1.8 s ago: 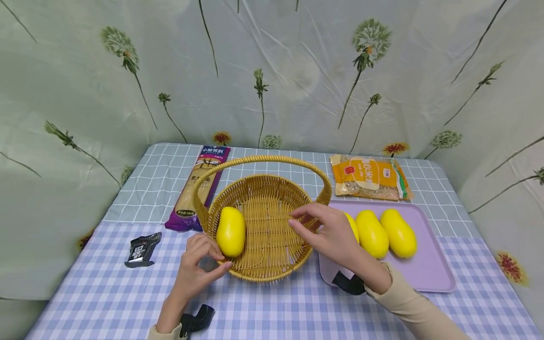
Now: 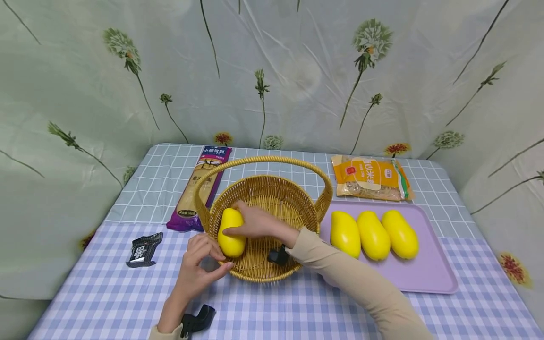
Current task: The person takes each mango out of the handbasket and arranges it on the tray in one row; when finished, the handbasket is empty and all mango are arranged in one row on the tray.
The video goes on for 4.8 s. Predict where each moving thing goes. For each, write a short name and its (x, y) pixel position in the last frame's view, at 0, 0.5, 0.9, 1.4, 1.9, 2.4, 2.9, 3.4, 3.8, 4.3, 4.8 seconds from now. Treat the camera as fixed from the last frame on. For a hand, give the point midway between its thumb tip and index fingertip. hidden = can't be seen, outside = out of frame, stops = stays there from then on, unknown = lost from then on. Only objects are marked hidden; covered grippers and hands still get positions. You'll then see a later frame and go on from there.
yellow mango: (232, 232) (238, 229) (247, 229) (254, 227) (256, 223) (266, 218) (280, 224) (300, 234) (324, 240) (382, 227) (428, 217)
right hand: (225, 221) (228, 218) (236, 219) (243, 218) (247, 213) (258, 206) (275, 217) (297, 229) (326, 237) (385, 221) (437, 212)

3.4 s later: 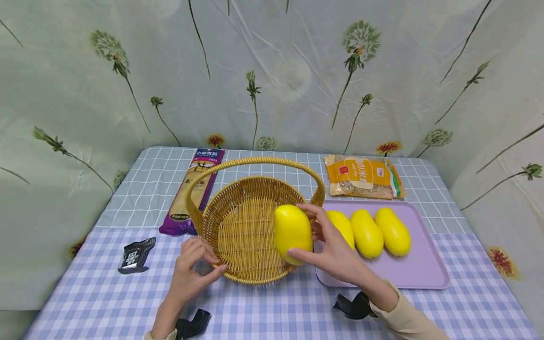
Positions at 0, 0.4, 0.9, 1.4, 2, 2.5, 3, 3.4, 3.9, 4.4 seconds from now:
yellow mango: (293, 234) (317, 240) (374, 225) (419, 214) (426, 223) (422, 228) stops
right hand: (291, 229) (319, 237) (377, 220) (427, 209) (434, 218) (431, 225) (429, 227) (430, 228) (436, 224) (412, 213)

